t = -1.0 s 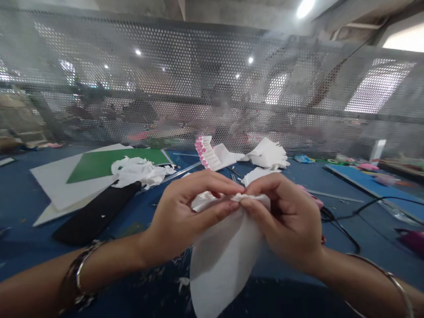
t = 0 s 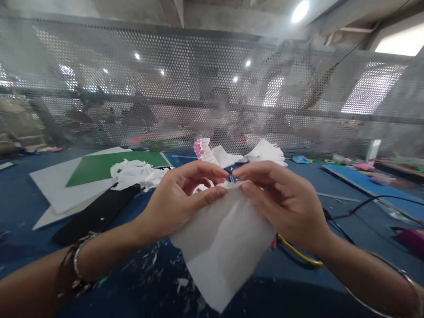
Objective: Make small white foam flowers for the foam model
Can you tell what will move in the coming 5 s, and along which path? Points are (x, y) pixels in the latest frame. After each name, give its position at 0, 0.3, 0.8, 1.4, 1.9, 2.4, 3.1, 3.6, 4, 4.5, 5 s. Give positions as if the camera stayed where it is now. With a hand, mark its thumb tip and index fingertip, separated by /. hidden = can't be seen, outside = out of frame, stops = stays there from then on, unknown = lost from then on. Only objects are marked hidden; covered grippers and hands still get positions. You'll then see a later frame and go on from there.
thin white foam sheet: (224, 238) (215, 225) (213, 231) (214, 226) (221, 239) (221, 235) (223, 236) (227, 242) (220, 239) (216, 238) (220, 232)
left hand: (229, 190)/(228, 177) (223, 181)/(220, 167) (226, 184)/(219, 166) (230, 191)/(227, 173) (231, 197)/(228, 190) (226, 193)/(231, 187) (224, 185)/(217, 180) (227, 191)/(222, 189) (227, 192)/(228, 185) (230, 196)/(236, 189) (227, 200)/(235, 192)
right hand: (243, 186)/(233, 180) (231, 192)/(223, 191) (230, 199)/(220, 191) (237, 199)/(234, 200) (236, 191)/(239, 194) (238, 190)/(240, 193) (228, 205)/(224, 195) (231, 207)/(222, 199) (237, 204)/(226, 204) (234, 196)/(236, 199) (229, 193)/(236, 197)

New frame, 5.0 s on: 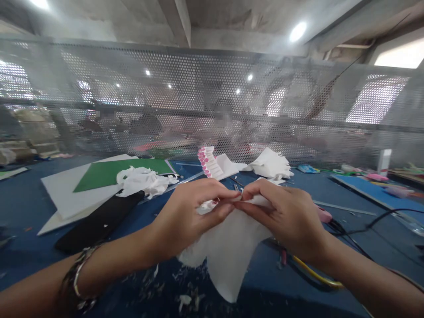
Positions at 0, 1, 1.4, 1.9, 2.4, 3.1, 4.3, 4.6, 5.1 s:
thin white foam sheet: (227, 243) (220, 255) (222, 266) (212, 258) (230, 224) (229, 236) (220, 251) (220, 248) (219, 242)
left hand: (233, 208)/(241, 200) (235, 216)/(239, 211) (234, 223)/(230, 212) (237, 214)/(239, 221) (236, 212)/(247, 205) (235, 211)/(242, 208) (235, 203)/(233, 204) (233, 205)/(238, 205) (232, 202)/(232, 204)
right hand: (235, 201)/(243, 206) (238, 211)/(245, 213) (234, 223)/(236, 219) (243, 224)/(249, 225) (244, 215)/(242, 216) (243, 221)/(241, 220) (242, 207)/(233, 211) (238, 221)/(233, 214) (240, 214)/(234, 209)

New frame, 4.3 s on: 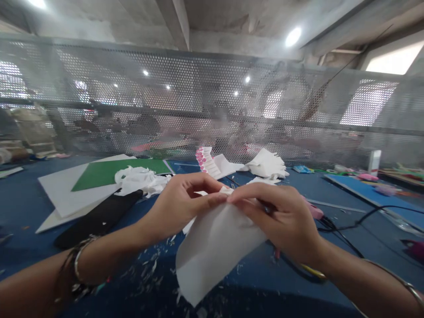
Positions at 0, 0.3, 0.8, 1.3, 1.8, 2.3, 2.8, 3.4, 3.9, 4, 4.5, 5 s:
thin white foam sheet: (215, 241) (215, 238) (215, 233) (219, 248) (209, 236) (212, 239) (218, 243) (214, 243) (222, 231) (222, 225) (222, 222) (227, 243)
left hand: (229, 197)/(228, 199) (228, 199)/(232, 199) (227, 197)/(227, 199) (230, 204)/(232, 204) (229, 207)/(234, 209) (231, 207)/(233, 208) (233, 208)/(240, 205) (230, 206)/(236, 203) (227, 204)/(242, 206) (224, 203)/(242, 210) (225, 203)/(231, 208) (231, 208)/(246, 210)
right hand: (236, 201)/(227, 205) (232, 214)/(227, 207) (234, 207)/(228, 203) (237, 207)/(233, 209) (240, 225)/(229, 219) (241, 216)/(233, 215) (239, 209)/(244, 210) (239, 204)/(236, 204) (245, 205)/(250, 209) (242, 209)/(249, 213) (240, 213)/(241, 215) (246, 212)/(240, 214)

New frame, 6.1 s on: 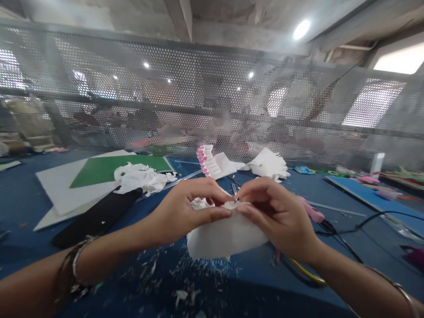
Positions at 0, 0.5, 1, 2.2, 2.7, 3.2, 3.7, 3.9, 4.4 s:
thin white foam sheet: (224, 233) (214, 229) (213, 230) (217, 237) (215, 236) (232, 225) (231, 221) (229, 208) (226, 209)
left hand: (232, 211)/(232, 212) (230, 201)/(227, 205) (227, 200)/(226, 207) (229, 204)/(232, 208) (233, 217)/(233, 208) (224, 217)/(239, 219) (225, 206)/(238, 209) (233, 215)/(244, 208) (232, 215)/(242, 201)
right hand: (237, 206)/(237, 199) (229, 212)/(222, 206) (231, 216)/(224, 208) (233, 208)/(235, 209) (231, 204)/(234, 208) (242, 219)/(246, 218) (235, 231)/(240, 231) (234, 228)/(238, 230) (237, 223)/(232, 218)

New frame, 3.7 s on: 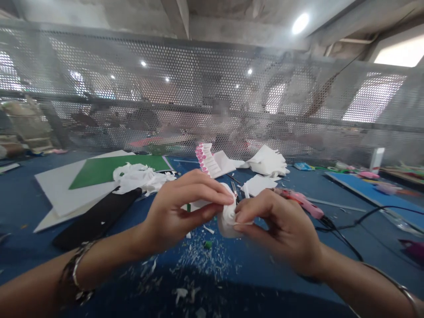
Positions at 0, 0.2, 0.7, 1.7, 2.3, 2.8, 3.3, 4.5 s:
thin white foam sheet: (229, 219) (227, 207) (224, 208) (219, 229) (218, 230) (270, 254) (213, 249) (211, 275)
left hand: (223, 204)/(236, 207) (230, 213)/(242, 206) (230, 213)/(240, 199) (225, 205)/(239, 208) (223, 212)/(239, 214) (233, 238)/(217, 224) (206, 251)/(208, 225) (214, 255)/(218, 216)
right hand: (233, 229)/(238, 229) (232, 227)/(235, 228) (235, 222)/(230, 216) (233, 219)/(238, 226) (229, 223)/(242, 237) (246, 182)/(254, 195) (266, 231)/(248, 220) (227, 256)/(226, 247)

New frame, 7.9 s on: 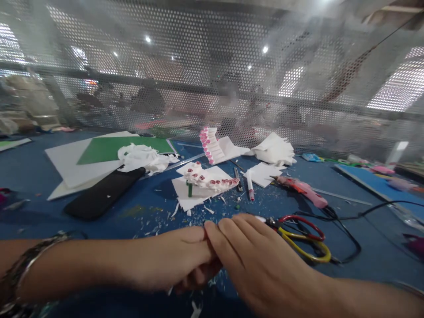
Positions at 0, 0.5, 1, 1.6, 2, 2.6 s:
thin white foam sheet: (218, 254) (226, 245) (215, 198) (232, 162) (262, 154) (267, 177)
scissors with yellow and red handles: (290, 233) (290, 233) (290, 233) (295, 233) (312, 224) (288, 222)
left hand: (233, 232)/(207, 260) (215, 251)/(200, 273) (214, 208)/(213, 217) (225, 169)/(232, 185) (243, 166)/(246, 182) (250, 187)/(245, 204)
right hand: (221, 261)/(202, 232) (242, 249)/(241, 247) (309, 259)/(291, 234) (289, 234)/(296, 238) (290, 238)/(257, 210) (268, 238)/(242, 204)

